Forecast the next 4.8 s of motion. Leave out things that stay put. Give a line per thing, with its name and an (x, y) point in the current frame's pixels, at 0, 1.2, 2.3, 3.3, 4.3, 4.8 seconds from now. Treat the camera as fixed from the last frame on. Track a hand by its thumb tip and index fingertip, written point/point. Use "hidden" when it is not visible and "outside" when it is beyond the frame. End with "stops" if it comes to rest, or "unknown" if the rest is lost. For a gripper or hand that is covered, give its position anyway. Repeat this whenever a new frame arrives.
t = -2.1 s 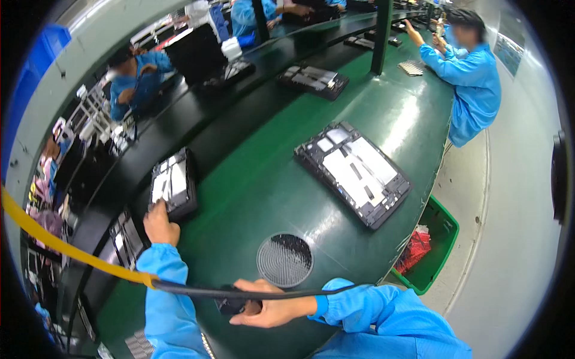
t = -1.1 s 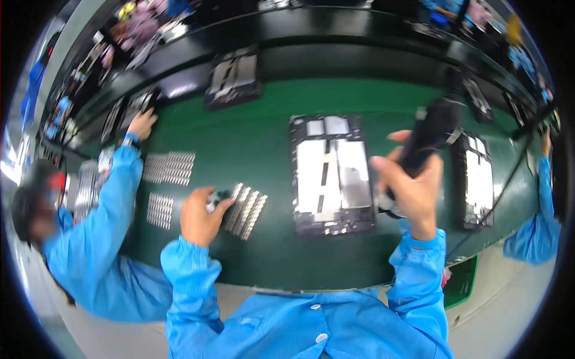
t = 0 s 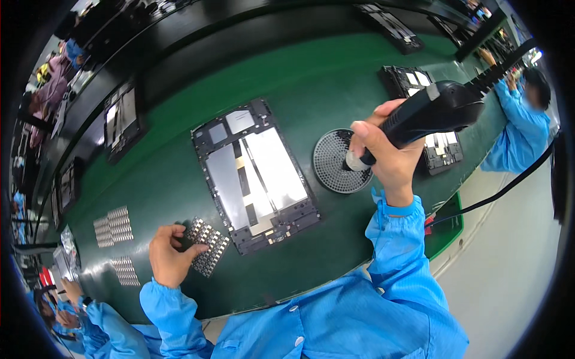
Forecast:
black corded electric screwdriver: (422, 117) (390, 108) (227, 101) (204, 108) (388, 102) (408, 121)
left hand: (200, 248)/(184, 237) (230, 254)/(230, 250) (222, 173)/(221, 171) (224, 172)/(220, 173) (203, 241)/(187, 227) (196, 236)/(190, 232)
right hand: (355, 128)/(377, 110) (322, 125)/(339, 107) (180, 156)/(183, 122) (170, 157)/(175, 131) (303, 133)/(330, 97) (342, 131)/(363, 112)

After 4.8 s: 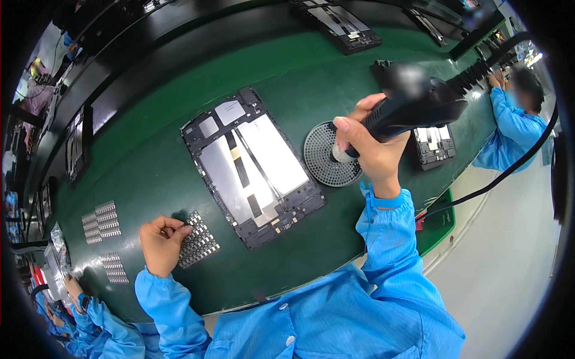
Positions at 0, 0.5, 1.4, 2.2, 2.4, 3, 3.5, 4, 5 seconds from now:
black corded electric screwdriver: (404, 112) (393, 107) (186, 76) (187, 83) (182, 92) (340, 141) (335, 167) (321, 159) (424, 109)
black tablet chassis with silver panels: (252, 167) (252, 167) (252, 167) (252, 167) (252, 167) (216, 100) (399, 20) stops
black tablet chassis with silver panels: hidden hidden hidden hidden hidden hidden hidden (276, 30) (252, 184)
notched sheet of small metal clips: (196, 241) (167, 227) stops
left hand: (186, 231)/(180, 227) (223, 234)/(216, 218) (183, 205)/(182, 192) (168, 210)/(172, 199) (197, 225)/(197, 210) (218, 161)/(204, 139) (233, 109)/(225, 88) (279, 64)/(283, 28) (264, 265)/(264, 247)
right hand: (338, 121)/(358, 102) (329, 121)/(347, 106) (152, 135)/(160, 112) (158, 140)/(161, 117) (152, 147)/(157, 129) (268, 172)/(285, 134) (277, 201)/(288, 172) (279, 185)/(290, 146) (358, 121)/(377, 101)

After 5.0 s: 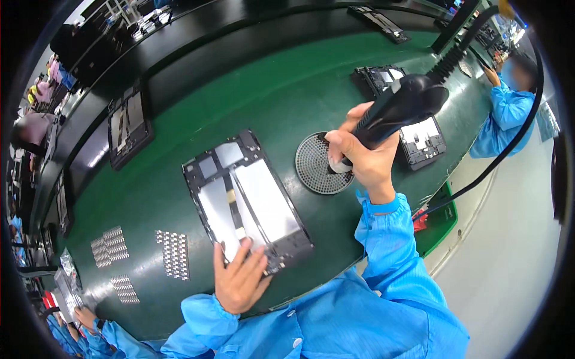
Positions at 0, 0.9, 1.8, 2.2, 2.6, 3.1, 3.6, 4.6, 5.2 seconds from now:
black corded electric screwdriver: (395, 112) (364, 103) (306, 125) (221, 128) (198, 137) (201, 139) (199, 152) (397, 116) (377, 104)
notched sheet of small metal clips: (173, 254) (173, 254) (173, 254) (173, 254) (173, 254) (173, 254) (173, 254) (181, 252) (172, 239)
left hand: (263, 278)/(260, 262) (231, 249)/(227, 243) (214, 212)/(213, 210) (218, 201)/(212, 199) (216, 199)/(214, 200) (215, 198)/(214, 200) (155, 240)/(148, 236) (174, 235)/(171, 239) (187, 227)/(184, 227)
right hand: (329, 135)/(348, 112) (305, 131)/(320, 112) (239, 162)/(255, 116) (177, 185)/(180, 157) (167, 189)/(169, 163) (173, 190)/(170, 165) (169, 198)/(166, 171) (328, 138)/(345, 114) (317, 125)/(331, 107)

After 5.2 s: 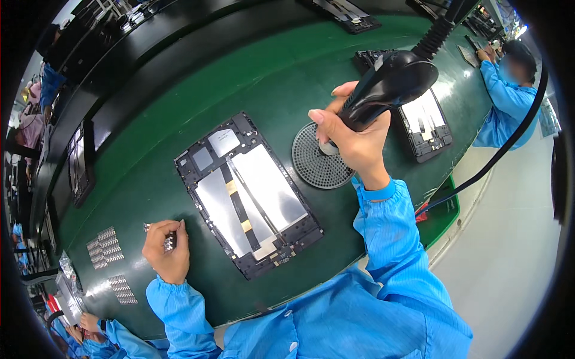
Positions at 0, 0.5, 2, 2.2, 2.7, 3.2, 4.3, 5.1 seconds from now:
black corded electric screwdriver: (385, 92) (402, 102) (173, 124) (174, 120) (172, 125) (174, 132) (250, 222) (264, 222)
notched sheet of small metal clips: (164, 239) (160, 250) stops
left hand: (179, 225)/(176, 226) (206, 224)/(202, 217) (203, 223)/(204, 219) (202, 225)/(204, 219) (204, 229)/(206, 220) (267, 272)/(262, 257) (230, 86)/(221, 70) (259, 51)/(268, 28)
right hand: (316, 114)/(332, 93) (330, 111)/(356, 82) (158, 179)/(157, 143) (159, 177)/(158, 141) (160, 183)/(157, 147) (157, 190)/(153, 156) (265, 255)/(239, 198) (275, 245)/(249, 201)

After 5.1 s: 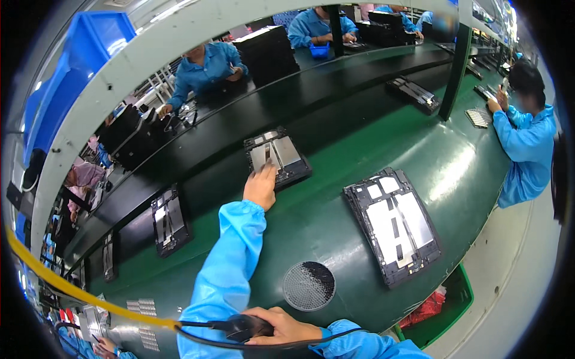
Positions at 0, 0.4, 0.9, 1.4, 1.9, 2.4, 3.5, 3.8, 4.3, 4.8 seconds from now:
black corded electric screwdriver: (244, 328) (256, 303) (315, 271) (327, 267) (321, 276) (321, 272) (196, 282) (196, 282) (197, 281) (192, 286)
black tablet chassis with silver panels: (277, 158) (245, 223) (255, 306) (259, 297) stops
left hand: (269, 188)/(274, 166) (225, 267)/(229, 248) (262, 357)/(254, 343) (272, 351)/(269, 339) (272, 352)/(270, 340) (260, 350)/(260, 344) (218, 314)/(218, 312) (222, 310)/(221, 307) (227, 301)/(227, 300) (225, 303)/(223, 300)
right hand: (248, 341)/(238, 315) (251, 325)/(250, 303) (321, 291)/(292, 251) (336, 286)/(303, 249) (322, 298)/(296, 261) (317, 296)/(299, 257) (192, 298)/(191, 273) (192, 297)/(192, 273) (193, 295)/(193, 272) (194, 303)/(187, 275)

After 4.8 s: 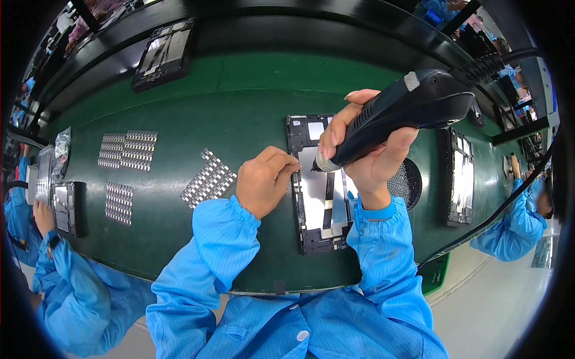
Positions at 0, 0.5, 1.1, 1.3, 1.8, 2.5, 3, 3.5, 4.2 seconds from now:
black corded electric screwdriver: (395, 112) (400, 113) (396, 115) (392, 109) (360, 104) (356, 120) (476, 182) (465, 182) (468, 183)
left hand: (293, 167)/(294, 162) (305, 182)/(305, 166) (304, 182)/(303, 173) (288, 165)/(283, 158) (294, 161)/(289, 160) (295, 161)/(288, 162) (286, 160)/(278, 160) (280, 160)/(272, 159) (279, 182)/(277, 180)
right hand: (419, 139)/(343, 94) (434, 142)/(349, 91) (424, 148)/(340, 99) (423, 136)/(337, 91) (375, 127)/(310, 96) (328, 154)/(302, 108) (434, 171)/(453, 163) (418, 171)/(439, 161) (423, 170)/(444, 161)

